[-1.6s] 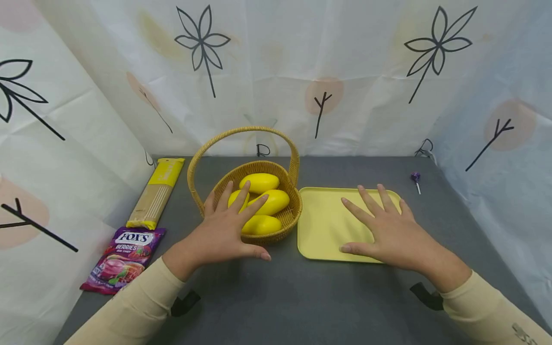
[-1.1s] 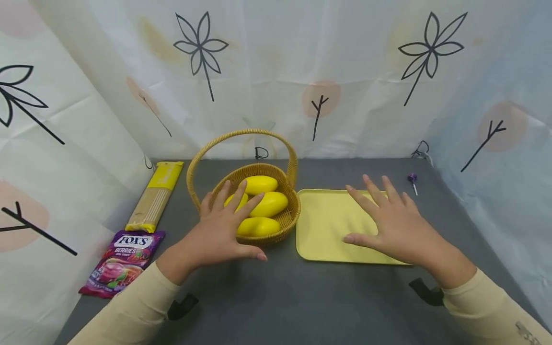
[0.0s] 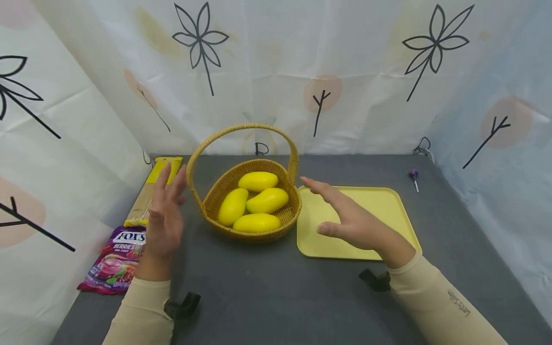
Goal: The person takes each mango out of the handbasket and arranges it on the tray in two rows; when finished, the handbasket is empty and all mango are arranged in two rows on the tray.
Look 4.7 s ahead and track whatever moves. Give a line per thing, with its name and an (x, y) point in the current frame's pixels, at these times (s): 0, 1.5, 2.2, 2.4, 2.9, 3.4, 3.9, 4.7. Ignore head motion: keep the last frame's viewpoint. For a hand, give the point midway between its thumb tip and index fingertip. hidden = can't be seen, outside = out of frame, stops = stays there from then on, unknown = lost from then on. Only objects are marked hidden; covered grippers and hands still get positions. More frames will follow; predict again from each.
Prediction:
yellow mango: (256, 223) (252, 222) (250, 215) (253, 208) (269, 202) (292, 195) (313, 192) (328, 198)
left hand: (162, 184) (213, 202) stops
right hand: (308, 201) (247, 221) (247, 212) (250, 204) (268, 197) (294, 192) (314, 189) (333, 190)

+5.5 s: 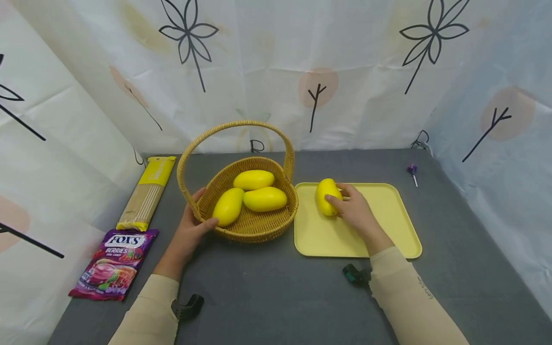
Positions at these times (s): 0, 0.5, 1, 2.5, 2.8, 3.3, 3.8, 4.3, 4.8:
yellow mango: (265, 199) (265, 199) (265, 199) (265, 199) (265, 199) (265, 199) (257, 200) (254, 205) (258, 198)
right hand: (330, 189) (331, 189) (337, 183) (314, 180) (287, 190) (251, 187) (246, 201) (251, 207) (253, 197)

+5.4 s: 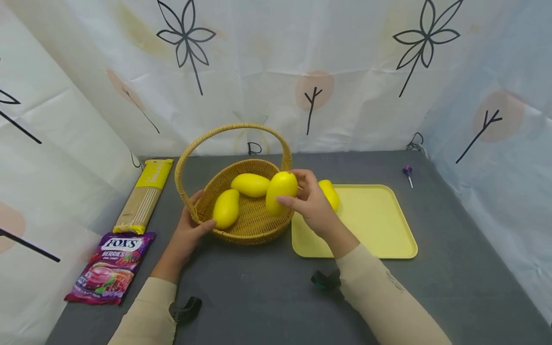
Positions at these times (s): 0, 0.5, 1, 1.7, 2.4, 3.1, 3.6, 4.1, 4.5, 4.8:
yellow mango: (281, 194) (317, 187) (341, 191) (356, 184) (355, 195) stops
right hand: (281, 185) (324, 174) (337, 181) (362, 175) (362, 184) (364, 184) (382, 170) (376, 158) (338, 172) (302, 189)

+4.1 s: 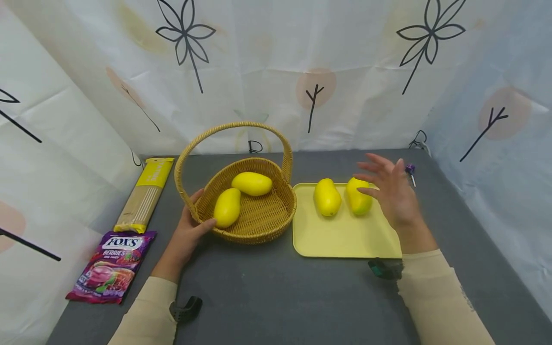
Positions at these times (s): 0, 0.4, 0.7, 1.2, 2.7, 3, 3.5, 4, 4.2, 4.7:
yellow mango: (227, 208) (227, 208) (227, 208) (227, 208) (225, 211) (225, 214) (227, 216) (229, 197) (239, 193) (265, 202)
right hand: (379, 157) (339, 172) (303, 189) (255, 197) (216, 213) (224, 216) (226, 217) (229, 199) (237, 197) (264, 204)

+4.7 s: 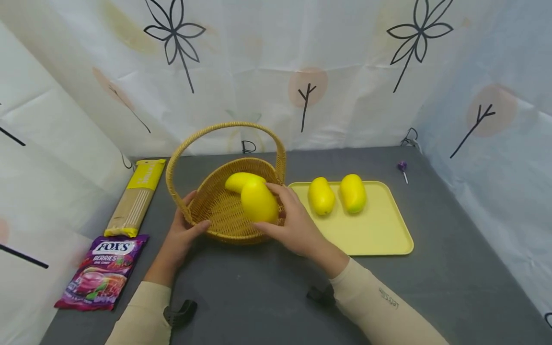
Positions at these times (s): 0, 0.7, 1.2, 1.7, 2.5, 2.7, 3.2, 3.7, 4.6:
yellow mango: (259, 202) (294, 213) (307, 224) (313, 227) (313, 228) (315, 227) stops
right hand: (258, 204) (294, 217) (307, 226) (312, 226) (315, 225) (316, 224) (317, 224) (318, 222) (321, 197)

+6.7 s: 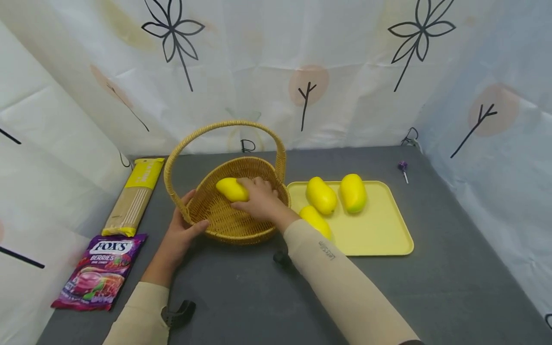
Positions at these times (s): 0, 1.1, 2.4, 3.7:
yellow mango: (235, 190) (229, 197) (245, 195) (338, 213)
right hand: (233, 191) (234, 199) (249, 198) (342, 219)

